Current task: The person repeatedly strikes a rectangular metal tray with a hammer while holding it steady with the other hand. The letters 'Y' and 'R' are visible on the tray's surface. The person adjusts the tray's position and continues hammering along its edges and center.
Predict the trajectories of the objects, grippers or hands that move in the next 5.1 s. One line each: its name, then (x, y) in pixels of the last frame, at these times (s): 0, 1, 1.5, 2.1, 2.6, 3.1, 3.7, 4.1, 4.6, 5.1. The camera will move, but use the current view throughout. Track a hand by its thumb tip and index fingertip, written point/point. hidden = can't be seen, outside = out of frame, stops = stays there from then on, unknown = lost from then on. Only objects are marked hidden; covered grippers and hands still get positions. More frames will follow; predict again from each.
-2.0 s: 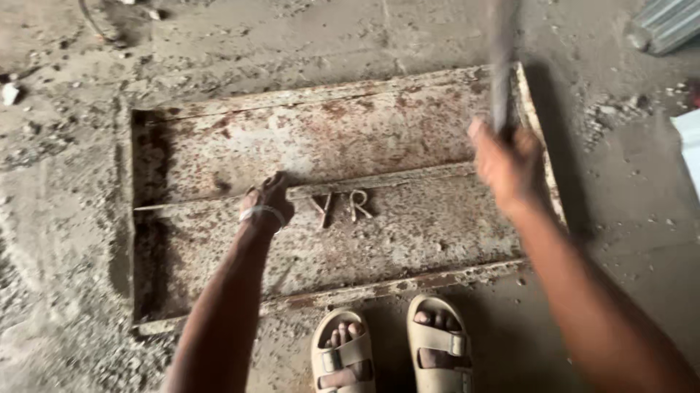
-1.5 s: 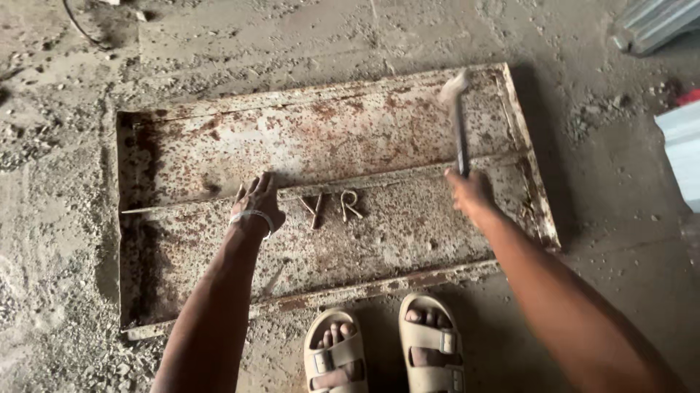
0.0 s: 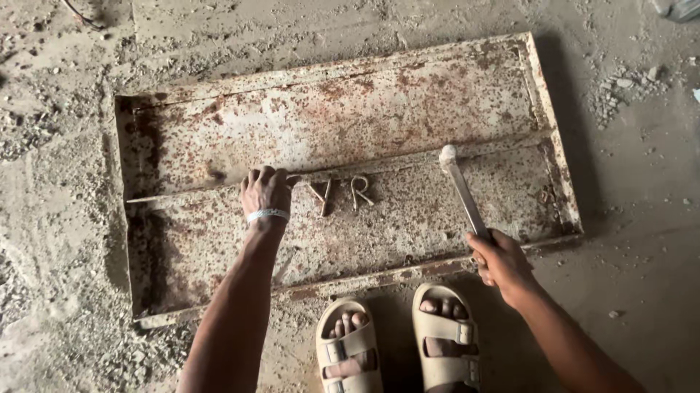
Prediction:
rusty metal tray: (341, 175) (359, 174) (344, 172) (308, 75) (297, 92) (298, 98) (295, 97) (305, 97) (310, 101) (312, 94)
hammer: (465, 199) (474, 208) (465, 188) (451, 26) (512, 1) (541, 27) (516, 24) (403, 151) (442, 88) (404, 55)
left hand: (299, 180)/(286, 178) (292, 178)/(280, 176) (287, 181)/(284, 165) (329, 109)/(301, 77) (312, 176)/(287, 142) (324, 179)/(290, 143) (317, 178)/(292, 143) (311, 188)/(291, 149) (282, 184)/(245, 157) (275, 196)/(233, 161)
right hand: (471, 239)/(472, 245) (488, 239)/(478, 256) (477, 218)/(465, 231) (455, 60)/(451, 81) (439, 71)/(434, 89) (483, 87)/(485, 105) (472, 77)/(477, 114) (408, 201)/(420, 209) (416, 123)/(406, 116) (376, 112)/(385, 128)

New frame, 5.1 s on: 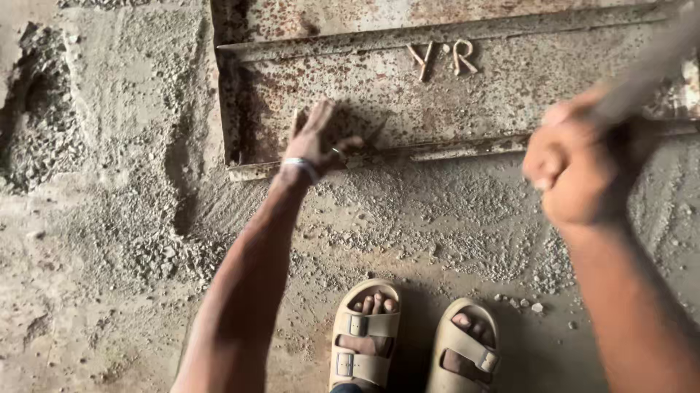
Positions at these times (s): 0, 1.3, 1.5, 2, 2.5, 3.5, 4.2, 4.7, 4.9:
rusty metal tray: (443, 63) (430, 58) (430, 60) (433, 52) (433, 51) (402, 64) (365, 62) (385, 54) (382, 56)
hammer: (645, 68) (494, 72) (586, 105) (413, 93) (393, 170) (439, 53) (353, 64) (320, 160) (292, 72)
left hand: (357, 155)/(327, 102) (303, 137)/(284, 105) (314, 151)/(284, 108) (303, 172)/(274, 109) (305, 174)/(273, 111) (274, 174)/(259, 111) (269, 174)/(254, 129) (225, 150)/(235, 141) (229, 146)/(233, 149)
right hand: (559, 120)/(556, 141) (478, 158)/(489, 177) (515, 104)/(515, 126) (429, 179)/(444, 195) (406, 215)/(423, 226) (400, 130)/(405, 151) (364, 160)/(384, 180) (356, 209)/(373, 219) (321, 166)/(343, 180)

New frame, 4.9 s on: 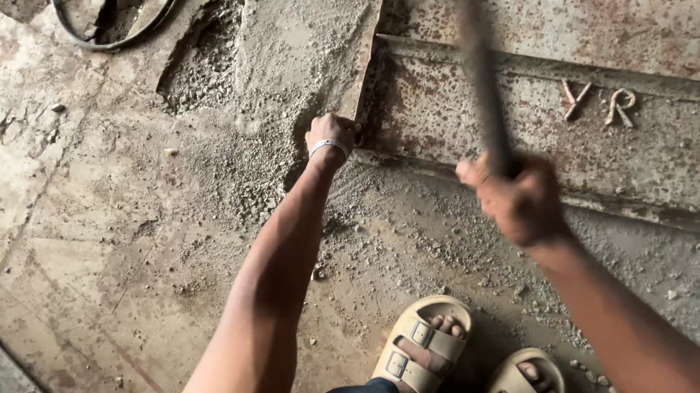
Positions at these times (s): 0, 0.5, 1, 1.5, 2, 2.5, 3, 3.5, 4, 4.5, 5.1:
rusty metal tray: (541, 87) (537, 87) (552, 88) (561, 85) (565, 84) (561, 84) (558, 92) (593, 108) (613, 107) (606, 118) (608, 114)
hammer: (483, 82) (446, 162) (414, 143) (478, 47) (428, 134) (418, 175) (491, 78) (517, 176) (534, 209) outside outside
left hand: (356, 129)/(357, 133) (355, 133)/(353, 139) (350, 134)/(352, 134) (345, 136)/(345, 140) (346, 135)/(352, 136) (342, 138)/(355, 136) (333, 140)/(350, 135) (408, 153)/(390, 131) (429, 175)/(414, 129) (481, 199)/(476, 134) (479, 202)/(480, 150)
right hand: (474, 176)/(491, 196) (460, 226)/(475, 243) (437, 185)/(458, 213) (498, 136)/(482, 164) (466, 177)/(471, 211) (449, 202)/(464, 238) (509, 182)/(477, 194) (531, 228)/(532, 266) (551, 238)/(549, 273) outside outside

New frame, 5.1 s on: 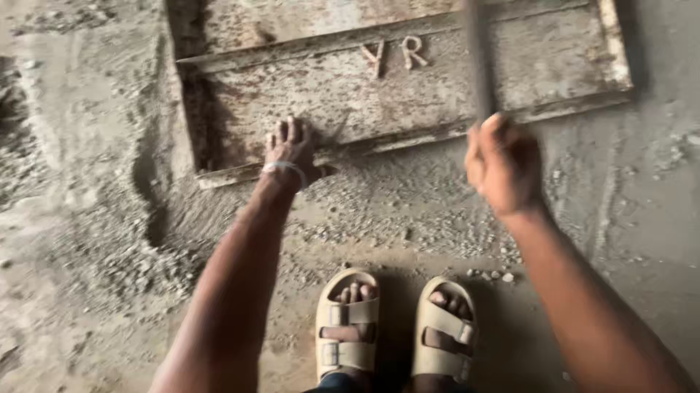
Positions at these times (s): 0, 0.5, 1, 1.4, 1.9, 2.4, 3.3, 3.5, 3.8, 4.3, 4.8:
rusty metal tray: (394, 60) (384, 52) (387, 59) (385, 62) (381, 54) (379, 52) (381, 47) (375, 47) (378, 49) (384, 43) (373, 47)
hammer: (479, 60) (459, 139) (567, 76) (555, 65) (489, 144) outside (496, 140) (519, 120) outside (610, 60) (550, 125)
left hand: (336, 174)/(318, 129) (335, 171)/(311, 124) (331, 168)/(306, 133) (324, 166)/(306, 131) (338, 171)/(311, 121) (334, 169)/(309, 128) (335, 169)/(311, 130) (334, 169)/(313, 128) (337, 167)/(314, 126) (327, 158)/(316, 119) (326, 159)/(313, 123)
right hand: (497, 127)/(482, 163) (463, 183)/(477, 212) (527, 125)/(506, 157) (544, 139)/(532, 172) (480, 194)/(482, 200) (608, 77)/(592, 107) (487, 178)/(492, 194) (513, 183)/(522, 200) (674, 74)/(678, 88) (569, 145)/(584, 162) (525, 179)/(532, 189)

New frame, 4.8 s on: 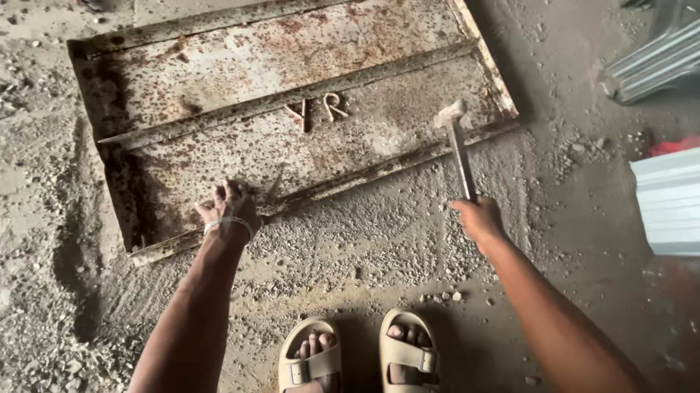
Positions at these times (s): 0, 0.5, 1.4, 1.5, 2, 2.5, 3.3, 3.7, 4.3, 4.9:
rusty metal tray: (293, 107) (293, 109) (305, 108) (309, 106) (307, 102) (308, 103) (305, 100) (308, 109) (308, 107) (300, 114)
hammer: (459, 155) (623, 105) (462, 141) (475, 138) (578, 99) (471, 120) (493, 102) (404, 202) (403, 179) (528, 137)
left hand: (265, 215)/(248, 182) (277, 221)/(248, 184) (307, 220)/(279, 173) (304, 219)/(281, 172) (305, 223)/(281, 172) (301, 219)/(271, 169) (299, 221)/(270, 170) (302, 240)/(271, 175) (302, 238)/(272, 168) (309, 237)/(272, 172)
right hand: (450, 204)/(457, 212) (538, 111)/(533, 131) (456, 173)/(465, 196) (455, 180)/(463, 198) (525, 102)/(520, 115) (442, 193)/(458, 208) (463, 169)/(461, 195) (393, 241)/(410, 261) (400, 213)/(403, 242) (460, 175)/(459, 195)

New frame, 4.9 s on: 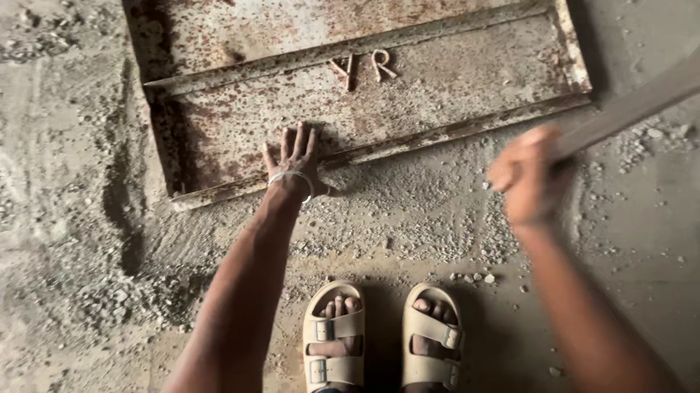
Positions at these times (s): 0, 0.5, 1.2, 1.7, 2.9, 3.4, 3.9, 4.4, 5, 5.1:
hammer: (629, 109) (569, 95) (561, 127) (505, 163) outside (599, 196) (621, 119) outside (625, 94) outside
left hand: (346, 200)/(314, 128) (345, 190)/(315, 125) (344, 182)/(317, 125) (344, 184)/(318, 124) (349, 180)/(322, 123) (342, 179)/(319, 121) (350, 181)/(320, 120) (338, 180)/(320, 118) stops
right hand: (532, 147)/(524, 171) (532, 178)/(531, 192) (532, 195)/(541, 214) (494, 198)/(505, 224) outside (585, 222)/(568, 242) (600, 154)/(580, 156) outside/(699, 152) (579, 173)/(590, 204) (683, 144)/(645, 187)

